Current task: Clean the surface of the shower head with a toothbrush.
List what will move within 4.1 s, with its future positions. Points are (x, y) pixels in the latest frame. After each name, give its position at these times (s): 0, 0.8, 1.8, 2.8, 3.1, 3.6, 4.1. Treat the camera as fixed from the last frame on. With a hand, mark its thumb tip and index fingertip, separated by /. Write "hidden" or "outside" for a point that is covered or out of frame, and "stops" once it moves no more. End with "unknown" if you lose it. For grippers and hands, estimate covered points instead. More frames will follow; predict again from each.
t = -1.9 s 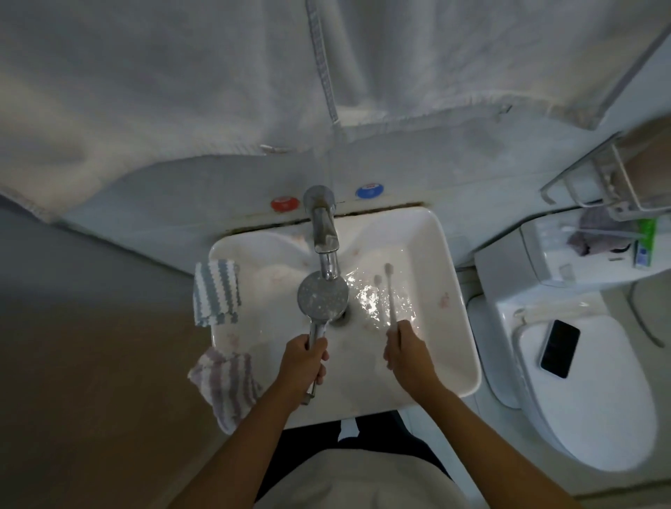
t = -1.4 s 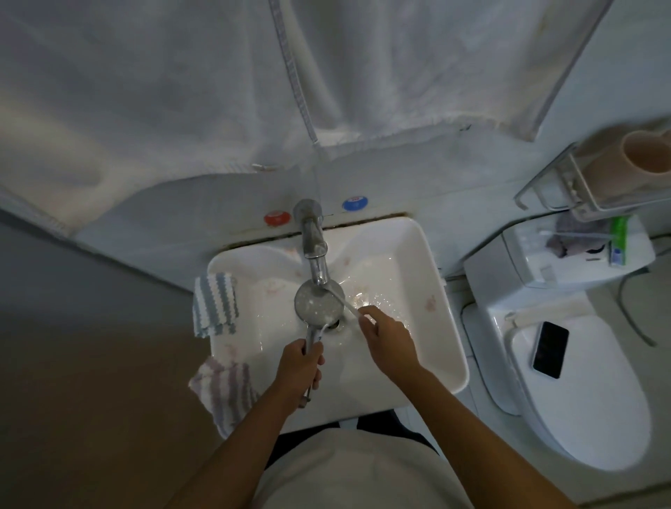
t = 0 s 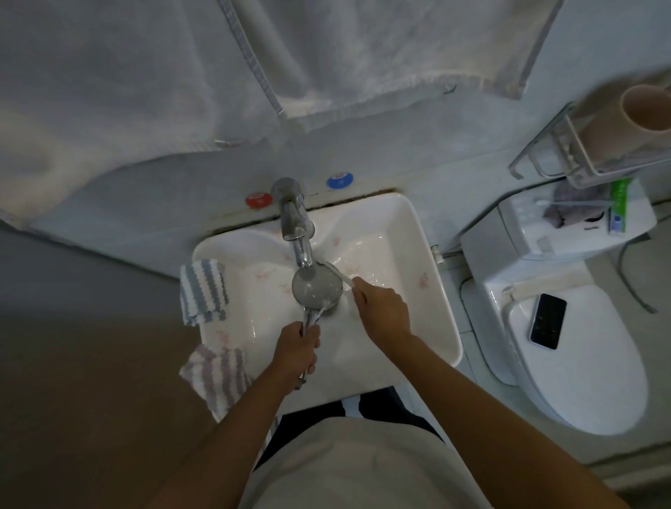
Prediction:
white toothbrush: (348, 280) (341, 288) (345, 287) (342, 285) (337, 287) (335, 296) (327, 300)
right hand: (357, 286)/(359, 290) (349, 290)/(349, 294) (356, 291)/(356, 292) (354, 294)/(357, 299) (351, 298)/(354, 300) (346, 304)/(347, 301) (342, 307)/(342, 302)

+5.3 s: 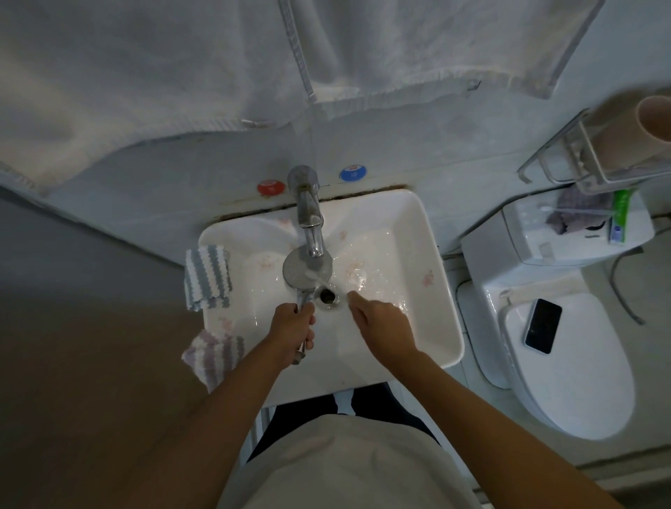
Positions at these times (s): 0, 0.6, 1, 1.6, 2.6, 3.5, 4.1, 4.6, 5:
white toothbrush: (337, 292) (347, 284) (337, 286) (354, 276) (355, 277) (349, 290) (351, 284) (345, 284) (354, 274)
left hand: (312, 305)/(314, 318) (315, 298)/(319, 308) (318, 293)/(320, 293) (330, 281)/(330, 279) (320, 298)/(324, 308) (314, 303)/(317, 314) stops
right hand: (352, 302)/(353, 298) (357, 291)/(357, 288) (352, 292)/(353, 293) (367, 282)/(363, 282) (369, 283)/(368, 284) (366, 298)/(363, 294) (364, 291)/(361, 290) (363, 290)/(360, 292) (363, 280)/(362, 281)

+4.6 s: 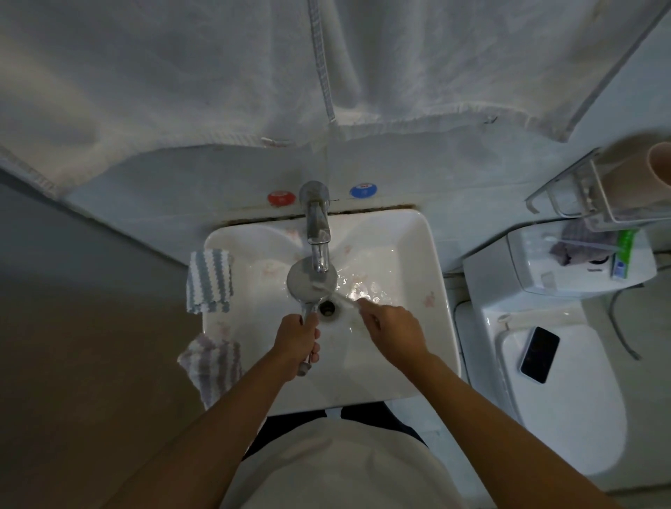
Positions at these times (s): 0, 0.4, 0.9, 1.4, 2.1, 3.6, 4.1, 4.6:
chrome handheld shower head: (311, 291) (314, 290) (315, 294) (322, 298) (326, 296) (322, 303) stops
white toothbrush: (347, 300) (356, 291) (337, 307) (347, 297) (335, 304) (345, 299) (360, 292) (333, 312)
left hand: (315, 314)/(318, 327) (316, 314)/(318, 330) (317, 318)/(320, 332) (322, 322)/(323, 338) (326, 323)/(327, 339) (319, 329)/(319, 345) stops
right hand: (364, 308)/(361, 309) (365, 297)/(364, 298) (354, 315)/(349, 311) (360, 305)/(357, 303) (350, 308)/(346, 302) (355, 304)/(354, 307) (368, 298)/(367, 301) (349, 320)/(346, 314)

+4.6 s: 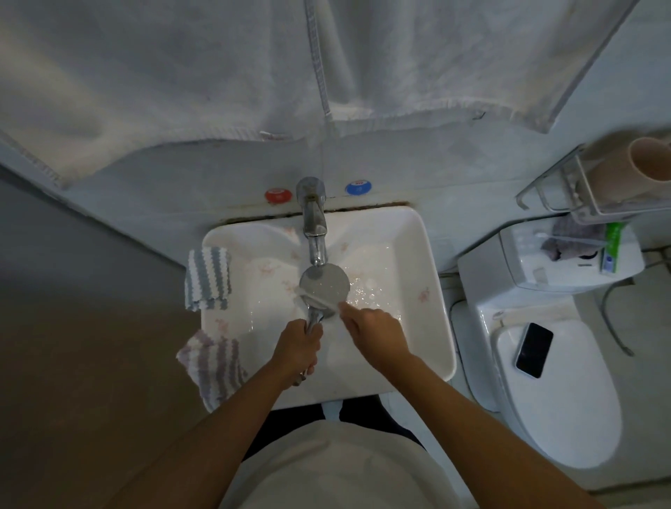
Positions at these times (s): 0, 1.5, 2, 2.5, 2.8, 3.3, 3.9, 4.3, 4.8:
chrome handheld shower head: (322, 297) (312, 291) (312, 293) (308, 290) (303, 289) (306, 286) (316, 296) (313, 294) (318, 295)
white toothbrush: (330, 306) (330, 313) (347, 301) (350, 307) (349, 303) (333, 305) (360, 289) (343, 295) (360, 285)
left hand: (319, 322)/(317, 340) (314, 317)/(314, 337) (314, 317)/(314, 335) (311, 314)/(314, 331) (310, 312)/(311, 328) (317, 305)/(320, 321) (321, 321)/(325, 332) (318, 318)/(322, 329) (319, 321)/(319, 335)
right hand: (346, 314)/(343, 308) (345, 320)/(342, 313) (359, 311)/(358, 305) (363, 317)/(361, 311) (363, 311)/(360, 305) (350, 312)/(347, 304) (369, 296)/(369, 294) (356, 301)/(355, 300) (369, 293)/(369, 291)

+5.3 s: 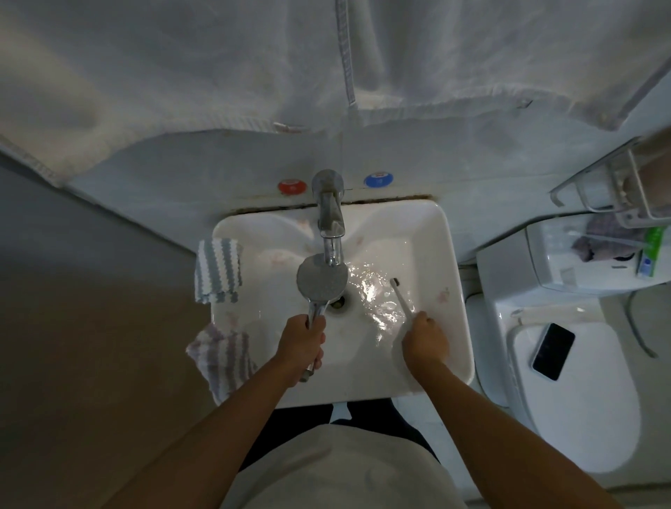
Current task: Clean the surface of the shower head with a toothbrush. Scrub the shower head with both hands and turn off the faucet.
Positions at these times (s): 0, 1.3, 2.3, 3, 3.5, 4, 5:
chrome handheld shower head: (321, 289) (333, 284) (333, 290) stops
left hand: (322, 317)/(323, 331) (336, 263)/(322, 254) (317, 253)/(322, 264) (322, 253)/(322, 264) (323, 254)/(323, 261) (323, 252)/(323, 261) (330, 260)/(326, 264)
right hand: (415, 328)/(418, 322) (336, 270)/(337, 260) (347, 258)/(344, 269) (337, 260)/(337, 267) (339, 264)/(339, 261) (341, 257)/(350, 258) (350, 262)/(347, 276)

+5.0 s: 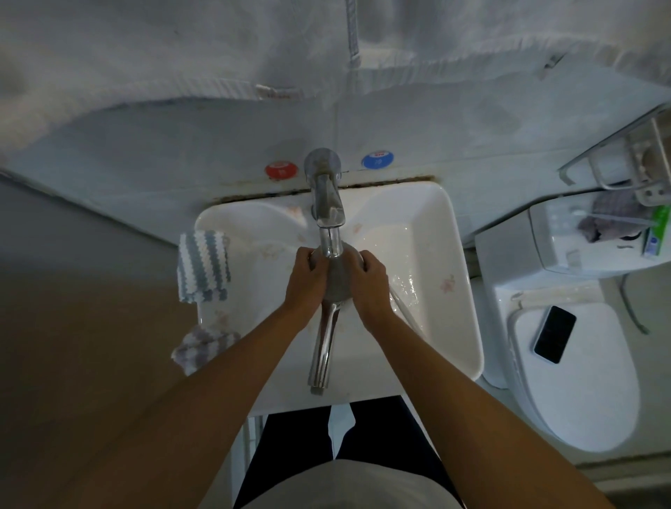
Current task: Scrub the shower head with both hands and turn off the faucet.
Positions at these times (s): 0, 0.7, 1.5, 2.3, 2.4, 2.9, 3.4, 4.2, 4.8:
chrome handheld shower head: (335, 283) (331, 289) (330, 286) (328, 273) (328, 272) (333, 273) (330, 282) (340, 282) (329, 291)
left hand: (326, 251)/(322, 256) (324, 256)/(317, 264) (321, 254)/(315, 254) (339, 278)/(313, 249) (340, 281)/(318, 251) (337, 279)/(325, 251) (318, 251)/(302, 261) (329, 253)/(326, 259) (308, 252)/(321, 269)
right hand: (348, 252)/(346, 267) (334, 253)/(338, 266) (337, 255)/(339, 255) (334, 272)/(347, 243) (339, 273)/(349, 245) (343, 277)/(344, 252) (329, 262)/(341, 249) (343, 262)/(353, 251) (325, 259)/(343, 263)

